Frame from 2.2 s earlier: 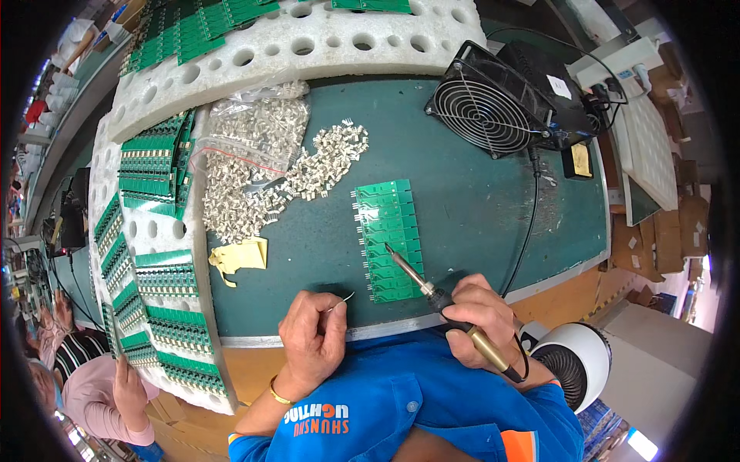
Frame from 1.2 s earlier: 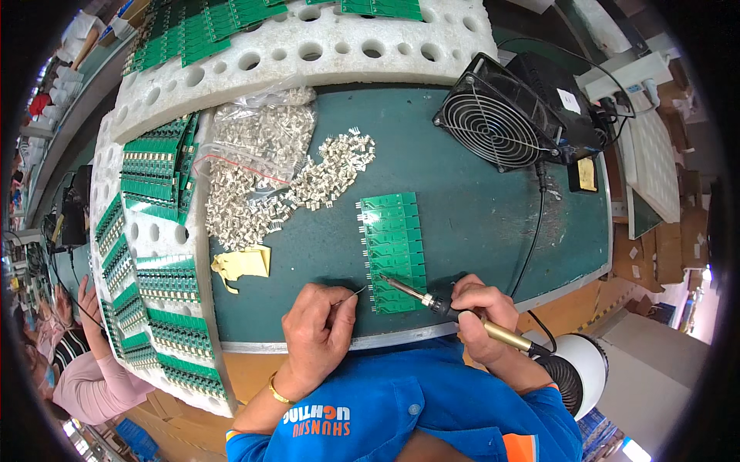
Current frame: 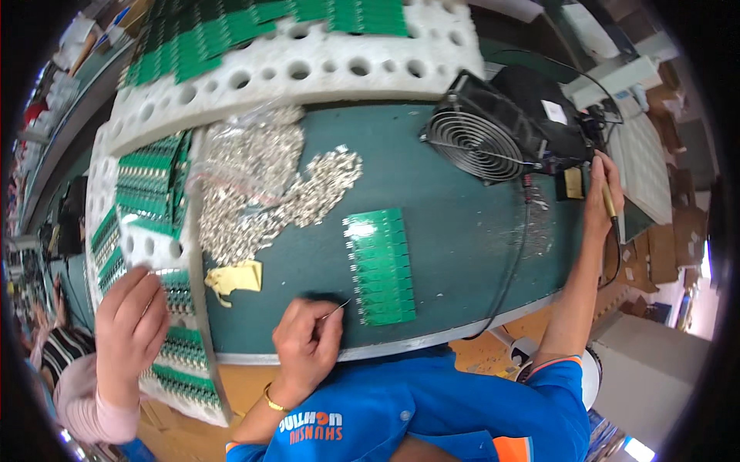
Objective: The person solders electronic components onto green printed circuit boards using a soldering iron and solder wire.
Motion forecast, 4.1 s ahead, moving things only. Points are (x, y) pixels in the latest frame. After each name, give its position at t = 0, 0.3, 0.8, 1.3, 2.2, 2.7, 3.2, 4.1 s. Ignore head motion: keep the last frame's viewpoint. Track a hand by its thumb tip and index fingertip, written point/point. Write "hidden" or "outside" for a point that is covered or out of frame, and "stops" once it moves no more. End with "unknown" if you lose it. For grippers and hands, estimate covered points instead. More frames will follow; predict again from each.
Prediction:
soldering iron: (604, 187) (628, 212) (459, 287) (452, 280) (448, 274) (445, 272) (442, 262) (439, 264)
solder wire: (338, 308) (334, 312) (337, 285) (346, 282) (349, 277) (348, 275) (356, 283) (351, 282)
left hand: (336, 311)/(332, 313) (335, 313)/(330, 316) (335, 290)/(331, 289) (339, 287)/(338, 282) (344, 284)/(343, 277) (345, 284)/(343, 277) (361, 290)/(355, 262) (359, 286)/(355, 259)
right hand: (600, 162)/(600, 153) (636, 221)/(636, 199) (440, 287)/(446, 276) (429, 288)/(429, 274) (430, 286)/(426, 270) (428, 285)/(422, 270) (425, 286)/(420, 270) (419, 283)/(412, 272)

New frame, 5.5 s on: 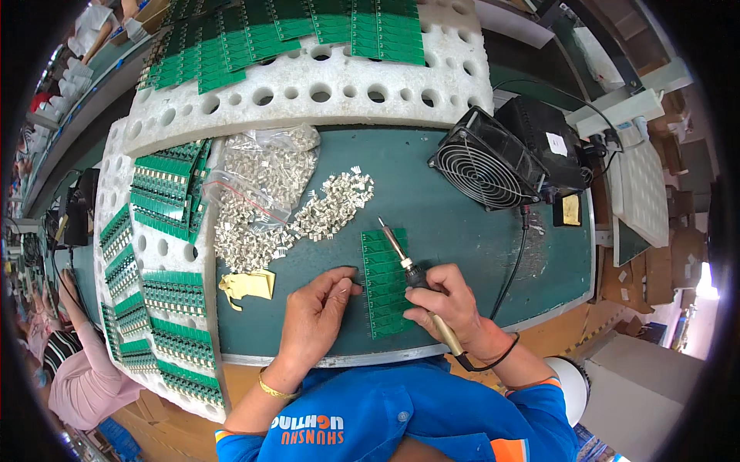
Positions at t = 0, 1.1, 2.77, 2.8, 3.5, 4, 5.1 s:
soldering iron: (422, 289) (397, 252) (418, 226) (417, 228) (399, 228) (402, 238) (403, 242)
solder wire: (350, 283) hidden hidden hidden (300, 341) hidden hidden
green circuit board panel: (387, 283) (340, 282) (351, 250) (351, 252) (337, 255) (336, 257) (333, 264)
left hand: (348, 281)/(353, 273) (324, 312)/(321, 278) (312, 271)/(324, 250) (310, 270)/(322, 249) (299, 268)/(304, 270) (300, 272)/(305, 274) unknown
right hand: (404, 314)/(407, 296) (352, 282)/(375, 254) (379, 242)/(393, 223) (379, 242)/(392, 223) (369, 242)/(376, 219) (368, 251)/(379, 239) (364, 258)/(378, 249)

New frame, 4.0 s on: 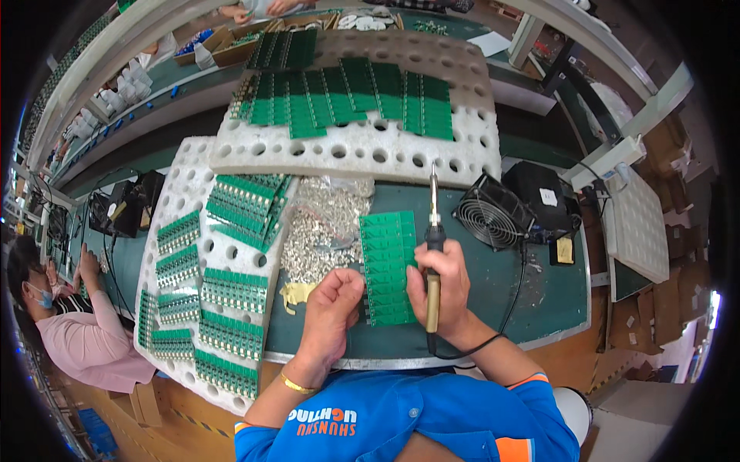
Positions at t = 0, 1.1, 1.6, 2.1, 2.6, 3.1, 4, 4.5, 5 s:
soldering iron: (435, 256) (435, 259) (443, 259) (451, 258) (456, 256) (459, 271) (456, 255) (462, 261) (450, 237)
green circuit board panel: (388, 268) (388, 271) (393, 272) (401, 270) (405, 264) (407, 271) (401, 257) (408, 259) (402, 256)
right hand: (410, 267)/(422, 253) (407, 272)/(421, 259) (414, 272)/(429, 260) (422, 270)/(439, 255) (425, 266)/(443, 253) (425, 279)/(445, 273) (418, 264)/(444, 251) (424, 270)/(448, 261) (398, 266)/(435, 234)

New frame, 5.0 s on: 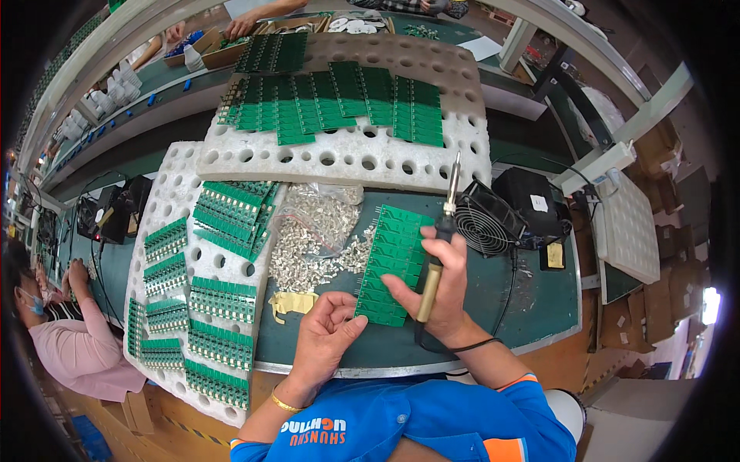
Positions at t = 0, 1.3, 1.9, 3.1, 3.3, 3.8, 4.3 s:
soldering iron: (441, 246) (432, 223) (432, 223) (439, 230) (441, 230) (443, 233) (449, 234)
left hand: (365, 321)/(358, 303) (361, 329)/(354, 303) (361, 330)/(354, 304) (355, 322)/(351, 297) (355, 321)/(351, 297) (353, 320)/(347, 297) (348, 316)/(343, 295)
right hand: (388, 275)/(426, 243) (400, 250)/(419, 216) (398, 258)/(418, 216) (407, 258)/(425, 221) (408, 260)/(428, 222) (410, 257)/(429, 223) (412, 258)/(435, 225)

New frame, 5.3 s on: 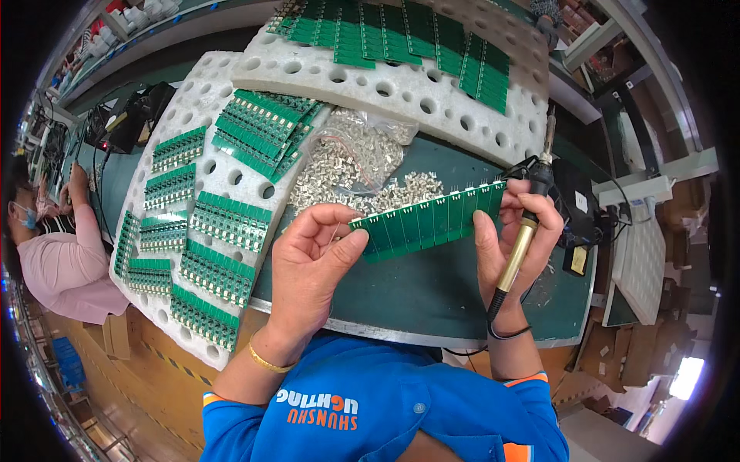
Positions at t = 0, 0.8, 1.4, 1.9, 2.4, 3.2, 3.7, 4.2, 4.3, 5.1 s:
soldering iron: (533, 208) (548, 213) (596, 264) (575, 266) (546, 261) (393, 345) (299, 332) (242, 327) (242, 329) (256, 351)
solder wire: (334, 234) (392, 230) (425, 227) (445, 211) (452, 235) (369, 359) hidden hidden hidden (165, 298)
green circuit board panel: (428, 222) (490, 248) (525, 67) (515, 90) stops
green circuit board panel: (205, 318) (205, 318) (205, 318) (205, 318) (205, 318) (205, 318) (205, 318) (205, 318) (198, 320) (209, 344)
left hand: (364, 234)/(354, 211) (393, 262)/(394, 242) (483, 90)/(474, 87) (501, 115)/(492, 106) (469, 164)/(474, 166) (363, 366)/(367, 371) (188, 348)/(188, 346) (166, 308)/(165, 299) (166, 307)/(166, 297) (169, 310)/(173, 299)
right hand: (475, 215)/(521, 192) (503, 220)/(540, 203) (562, 259)/(591, 254) (536, 269)/(565, 265) (509, 270)/(538, 261) (366, 367)/(382, 368) (294, 350)/(282, 351) (254, 341)/(239, 347) (254, 341)/(240, 348) (262, 357)/(249, 374)

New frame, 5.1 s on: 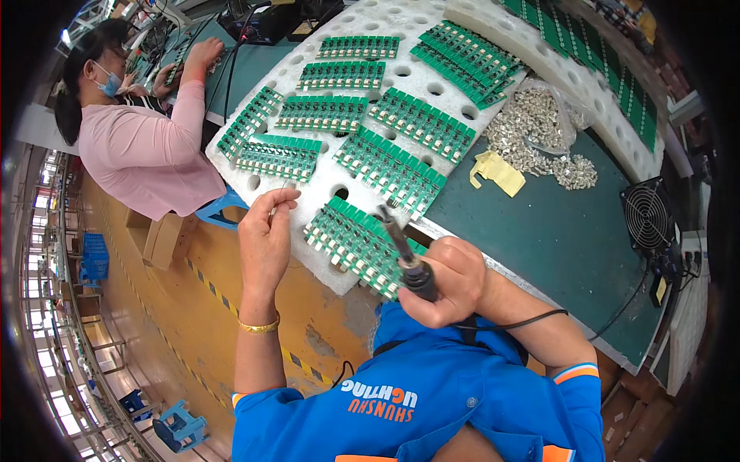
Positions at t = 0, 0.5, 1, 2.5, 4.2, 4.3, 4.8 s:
soldering iron: (414, 271) (645, 288) (654, 294) (602, 235) (601, 218) stops
solder wire: (284, 188) (437, 218) hidden hidden (536, 278) stops
green circuit board panel: (358, 245) (549, 257) (592, 277) (567, 249) (581, 248) stops
left hand: (284, 204)/(293, 193) (440, 234)/(437, 197) (534, 261)/(538, 235) (535, 285)/(533, 277) (547, 293)/(548, 290) stops
right hand: (410, 284)/(399, 298) (594, 296)/(624, 309) (619, 296)/(647, 292) (585, 240)/(599, 229) (590, 221)/(598, 214) stops

